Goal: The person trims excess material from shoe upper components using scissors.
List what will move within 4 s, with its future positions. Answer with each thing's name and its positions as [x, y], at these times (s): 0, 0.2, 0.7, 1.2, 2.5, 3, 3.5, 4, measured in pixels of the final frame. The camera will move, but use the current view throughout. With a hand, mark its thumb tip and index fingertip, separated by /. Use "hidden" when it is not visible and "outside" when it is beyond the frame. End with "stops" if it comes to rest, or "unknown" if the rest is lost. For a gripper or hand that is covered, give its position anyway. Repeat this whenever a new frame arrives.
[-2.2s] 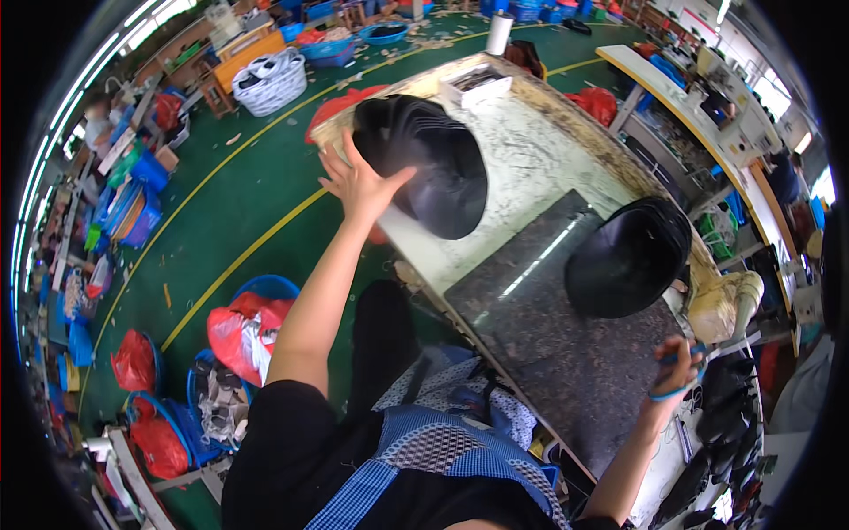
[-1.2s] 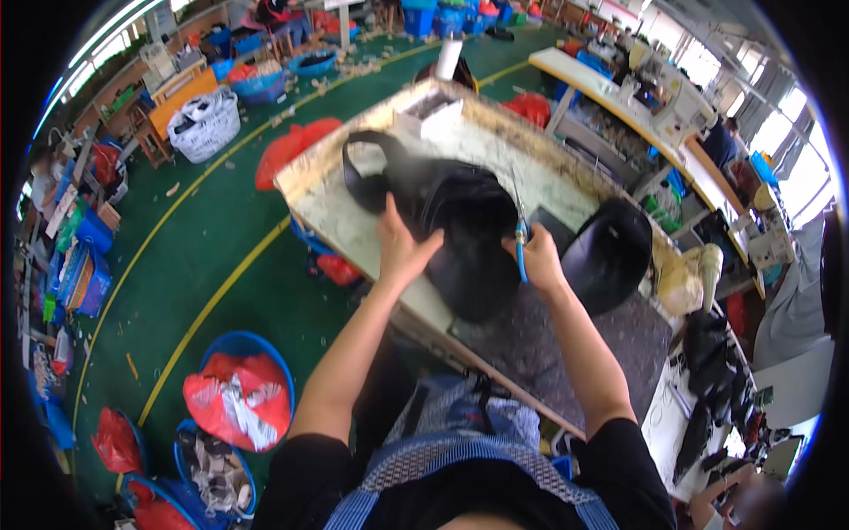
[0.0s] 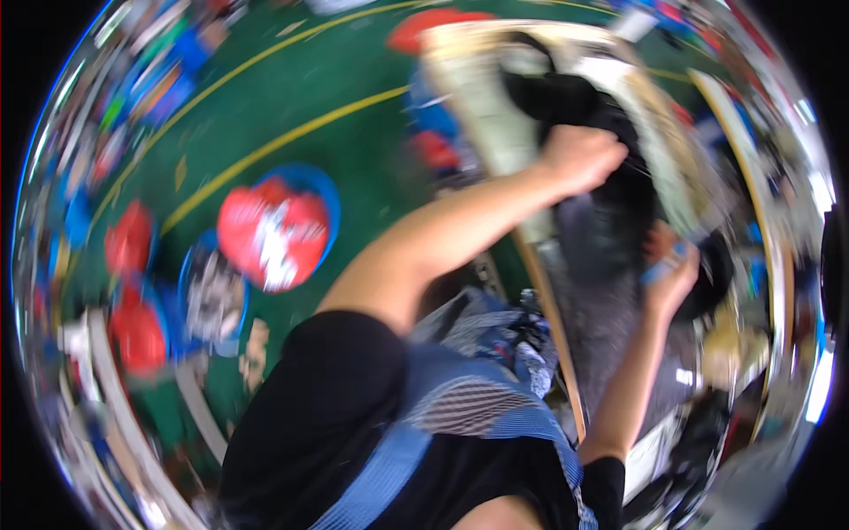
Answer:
blue-handled scissors: [679, 252] [693, 223] [681, 195] [751, 324] [638, 335] [624, 349] [627, 365] [626, 356]
black shoe upper: [604, 219] [611, 238] [621, 239] [682, 285] [687, 274] [669, 263] [666, 259] [659, 283]
left hand: [609, 162]/[608, 160] [631, 195]/[622, 187] [631, 202]/[618, 177] [672, 279]/[671, 263] [635, 291]/[641, 281] [633, 251]/[641, 253] [628, 283]/[648, 274] [614, 335]/[638, 320]
right hand: [663, 232]/[664, 229] [673, 205]/[662, 201] [660, 188]/[652, 189] [714, 300]/[708, 300] [674, 355]/[599, 391] [649, 380]/[594, 398] [663, 376]/[596, 419] [662, 368]/[593, 408]

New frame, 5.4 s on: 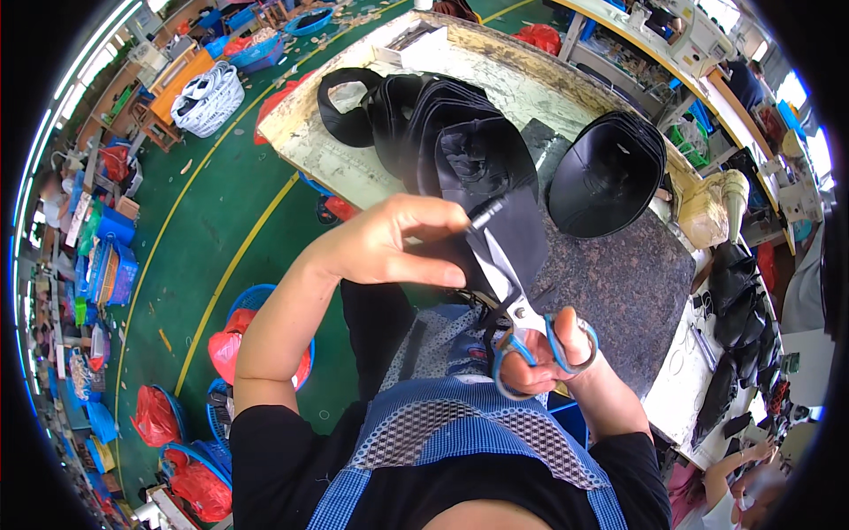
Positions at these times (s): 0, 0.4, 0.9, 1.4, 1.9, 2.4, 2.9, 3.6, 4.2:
blue-handled scissors: [519, 310] [587, 301] [656, 172] [671, 165] [588, 261] [553, 282] [543, 290] [553, 306] [563, 310]
black shoe upper: [497, 241] [450, 214] [577, 215] [601, 183] [612, 179] stops
black shoe upper: [480, 162] [480, 162] [480, 162] [470, 179] [473, 138] [527, 176] [536, 192] [501, 176] [513, 182]
left hand: [460, 284]/[476, 251] [462, 288]/[467, 274] [497, 205]/[486, 179] [420, 141]/[411, 152] [453, 165]/[443, 149] [493, 239]/[502, 209] [487, 262]/[502, 237] [487, 225]/[513, 203] [497, 247]/[521, 221]
right hand: [574, 305]/[529, 384] [581, 346]/[566, 331] [636, 185]/[652, 179] [643, 166]/[664, 179] [633, 294]/[533, 319] [613, 274]/[537, 365] [593, 304]/[554, 358] [604, 305]/[542, 383] [616, 295]/[565, 386]

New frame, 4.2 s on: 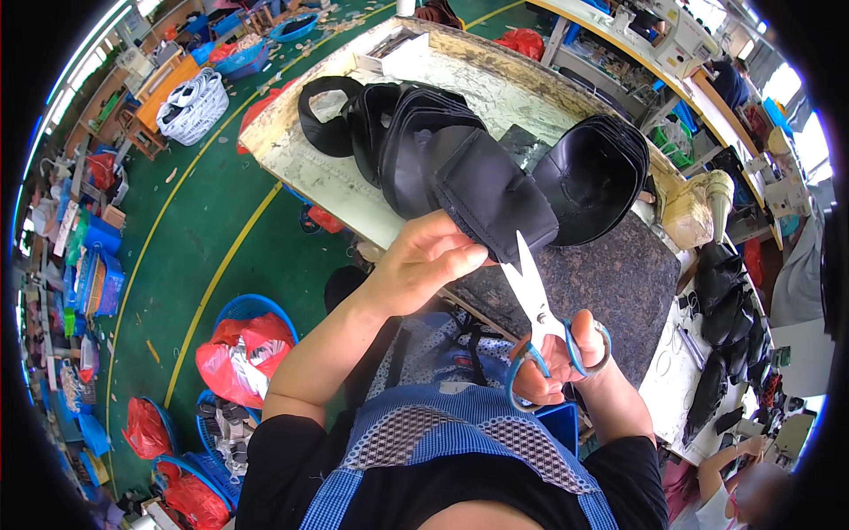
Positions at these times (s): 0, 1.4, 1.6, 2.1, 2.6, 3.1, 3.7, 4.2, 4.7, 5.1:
blue-handled scissors: [543, 318] [572, 207] [564, 215] [523, 319] [522, 322] [623, 309] [672, 321] [589, 240] [573, 195] [550, 210]
black shoe upper: [488, 192] [493, 272] [490, 282] [492, 211] [504, 239] [518, 173] [563, 186] stops
black shoe upper: [422, 152] [422, 152] [422, 152] [422, 152] [422, 152] [432, 166] [438, 174] [445, 174] [483, 188] [460, 244]
left hand: [473, 258]/[498, 231] [488, 334]/[492, 311] [475, 318]/[473, 259] [468, 256]/[468, 222] [463, 291]/[462, 267] [536, 243]/[538, 225] [472, 134]/[465, 119] [416, 123]/[418, 117] [480, 235]/[472, 212] [445, 214]/[434, 192]
right hand: [596, 302]/[547, 393] [543, 265]/[556, 245] [543, 267]/[552, 246] [577, 335]/[501, 386] [570, 312]/[525, 392] [655, 331]/[599, 370] [680, 328]/[651, 342] [604, 259]/[565, 296] [543, 197]/[533, 199] [511, 235]/[521, 226]

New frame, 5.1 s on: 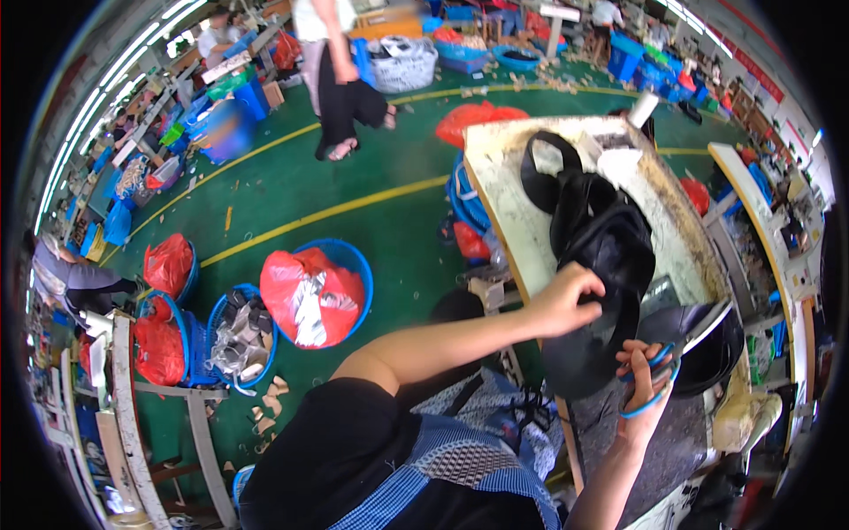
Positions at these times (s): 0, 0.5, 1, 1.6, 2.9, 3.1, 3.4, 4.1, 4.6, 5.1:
blue-handled scissors: [673, 352] [659, 335] [656, 389] [615, 389] [600, 404] [606, 406] [599, 407] [599, 403] [598, 423] [597, 418]
black shoe upper: [594, 338] [574, 344] [593, 322] [628, 287] [613, 299] [615, 304] [612, 317] [599, 333] [599, 347] [606, 353]
left hand: [598, 309]/[601, 288] [575, 312]/[564, 300] [585, 301]/[569, 284] [602, 318]/[605, 266] [594, 330]/[610, 326] [594, 347]/[617, 340] [587, 370]/[611, 361] [576, 398]/[585, 392] [586, 360]/[602, 345] [576, 367]/[595, 348]
right hand: [639, 354]/[647, 352] [636, 322]/[629, 329] [664, 419]/[595, 409] [656, 399]/[576, 445] [632, 417]/[570, 458] [644, 415]/[575, 461] [639, 410]/[580, 464] [635, 412]/[582, 459] [630, 431]/[574, 472] [639, 422]/[565, 474]

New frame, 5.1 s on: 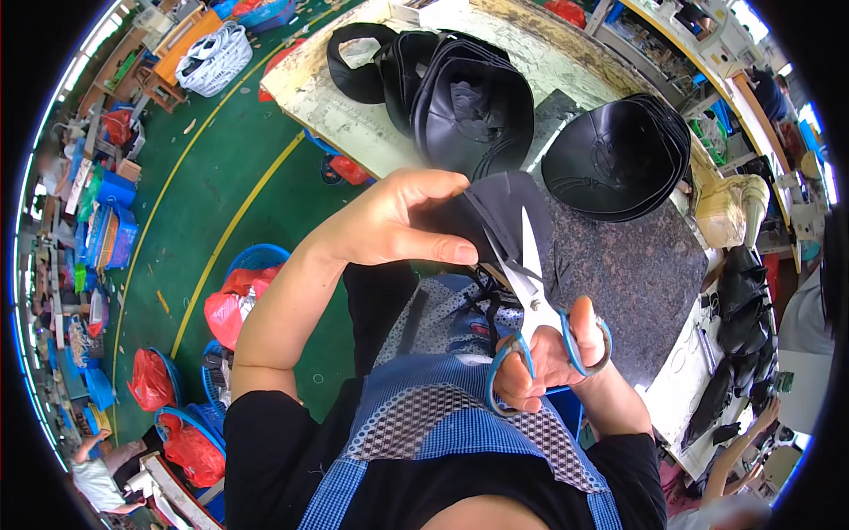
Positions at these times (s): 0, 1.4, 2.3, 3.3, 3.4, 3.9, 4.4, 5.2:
blue-handled scissors: [536, 305] [586, 275] [592, 279] [662, 137] [665, 133] [656, 180] [668, 149] [550, 259]
black shoe upper: [497, 223] [474, 203] [530, 271] [587, 168] [610, 164] [623, 154] stops
black shoe upper: [474, 117] [474, 117] [474, 117] [474, 117] [474, 117] [513, 107] [536, 144] [536, 140]
left hand: [467, 260]/[479, 223] [461, 112]/[478, 126] [575, 195]/[567, 217] [414, 227]/[406, 207] [438, 151]/[430, 131] [487, 93]/[485, 78] [500, 188]/[503, 170] [491, 200]/[502, 181]
right hand: [598, 286]/[530, 387] [569, 301]/[577, 291] [618, 282]/[573, 333] [657, 162]/[669, 150] [664, 158]/[678, 143] [627, 170]/[620, 184] [609, 158]/[612, 166] [601, 258]/[555, 337]

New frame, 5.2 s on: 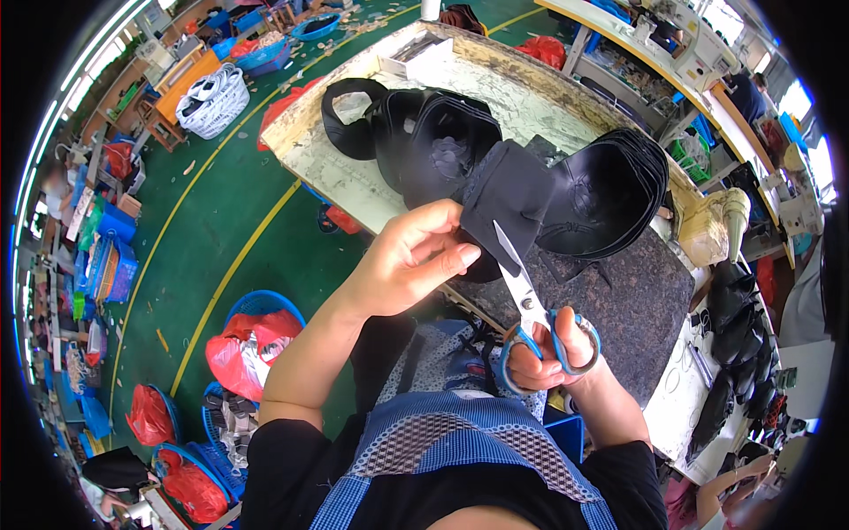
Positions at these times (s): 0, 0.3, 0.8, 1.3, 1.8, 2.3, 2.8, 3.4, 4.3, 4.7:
blue-handled scissors: [528, 303] [522, 296] [523, 313] [532, 310] [528, 314] [517, 312] [521, 335] [526, 340] [512, 336] [592, 286]
black shoe upper: [504, 205] [514, 209] [470, 196] [477, 208] [483, 213] [485, 232] [485, 287] [467, 277] [497, 268] [478, 248]
left hand: [470, 258]/[479, 239] [472, 266]/[490, 246] [460, 228]/[482, 214] [476, 258]/[498, 238] [481, 273]/[500, 254] [492, 303]/[506, 292] [497, 225]/[514, 214] [470, 285]/[479, 267] [461, 323]/[467, 289] [479, 304]/[465, 287]
right hand: [574, 298]/[537, 372] [574, 299]/[532, 366] [570, 310]/[533, 380] [585, 298]/[540, 388] [579, 302]/[538, 386] [564, 305]/[533, 381] [562, 340]/[540, 391] [565, 352]/[542, 396] [558, 328]/[523, 403] [581, 321]/[564, 325]

